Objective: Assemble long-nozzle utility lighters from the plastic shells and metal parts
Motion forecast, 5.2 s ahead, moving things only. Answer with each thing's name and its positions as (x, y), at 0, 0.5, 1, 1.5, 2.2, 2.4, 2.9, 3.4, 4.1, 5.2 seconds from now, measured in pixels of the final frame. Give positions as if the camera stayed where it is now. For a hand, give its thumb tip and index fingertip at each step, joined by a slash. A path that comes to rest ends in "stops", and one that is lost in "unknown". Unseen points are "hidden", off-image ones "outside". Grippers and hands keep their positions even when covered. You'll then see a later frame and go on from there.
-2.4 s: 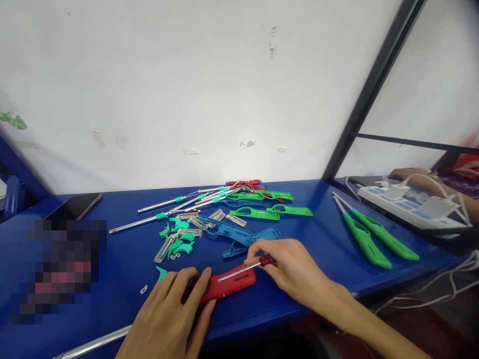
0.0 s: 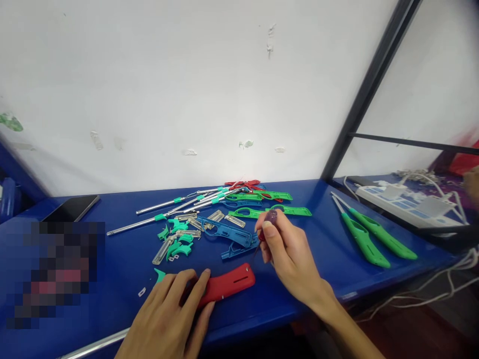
small purple-handled screwdriver: (263, 231) (259, 238) (255, 240) (255, 242) (253, 245) (254, 245) (254, 245) (254, 247) (256, 247) (258, 246)
right hand: (264, 222)/(257, 235) (257, 227)/(254, 241) (249, 236)/(246, 247) (242, 242)/(240, 233) (256, 234)/(246, 228) (253, 236)/(246, 228) (257, 231)/(246, 230) (254, 233)/(242, 226) (257, 230)/(245, 228) (256, 235)/(253, 231)

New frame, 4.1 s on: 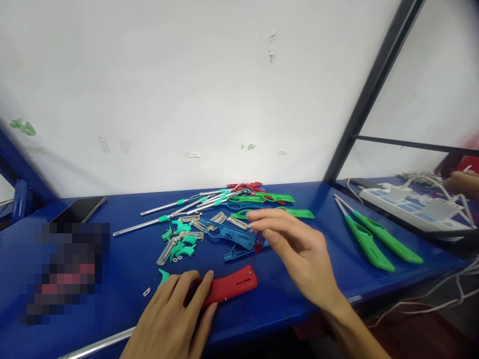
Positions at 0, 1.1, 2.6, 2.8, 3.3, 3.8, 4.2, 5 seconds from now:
right hand: (260, 232)/(248, 229) (258, 236)/(255, 232) (259, 238)/(243, 231) (255, 243)/(246, 227) (260, 238)/(249, 234) (254, 243)/(246, 233) (260, 235)/(249, 225) (258, 240)/(246, 231)

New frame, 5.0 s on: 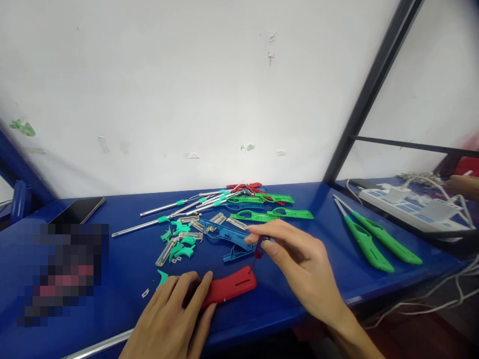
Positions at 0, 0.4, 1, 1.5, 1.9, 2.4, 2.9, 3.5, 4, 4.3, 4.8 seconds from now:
small purple-handled screwdriver: (258, 252) (258, 254) (260, 250) (259, 253) (264, 254) (289, 249) (281, 254) stops
right hand: (258, 241)/(245, 232) (260, 242)/(248, 233) (254, 245)/(248, 238) (250, 250)/(250, 249) (257, 246)/(257, 245) (302, 237)/(307, 239) (291, 255)/(293, 254) (291, 254)/(292, 251) stops

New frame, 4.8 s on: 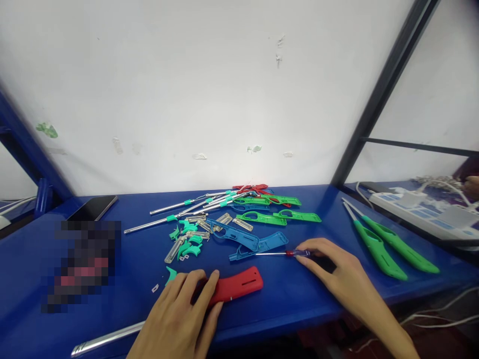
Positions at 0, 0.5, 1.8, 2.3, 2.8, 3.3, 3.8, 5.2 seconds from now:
right hand: (298, 255)/(298, 252) (299, 255)/(298, 252) (299, 254)/(297, 253) (299, 255)/(297, 252) (299, 255)/(297, 251) (298, 255)/(297, 252) (299, 255)/(297, 252) (309, 267)/(292, 255)

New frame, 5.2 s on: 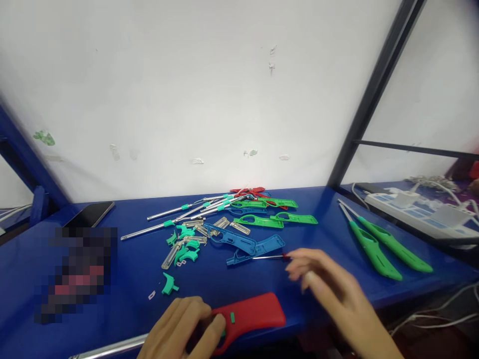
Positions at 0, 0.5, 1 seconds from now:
red long-nozzle lighter: hidden (247, 299) (257, 296)
right hand: (304, 270)/(288, 258) (278, 294)/(271, 284) (309, 325)/(279, 289)

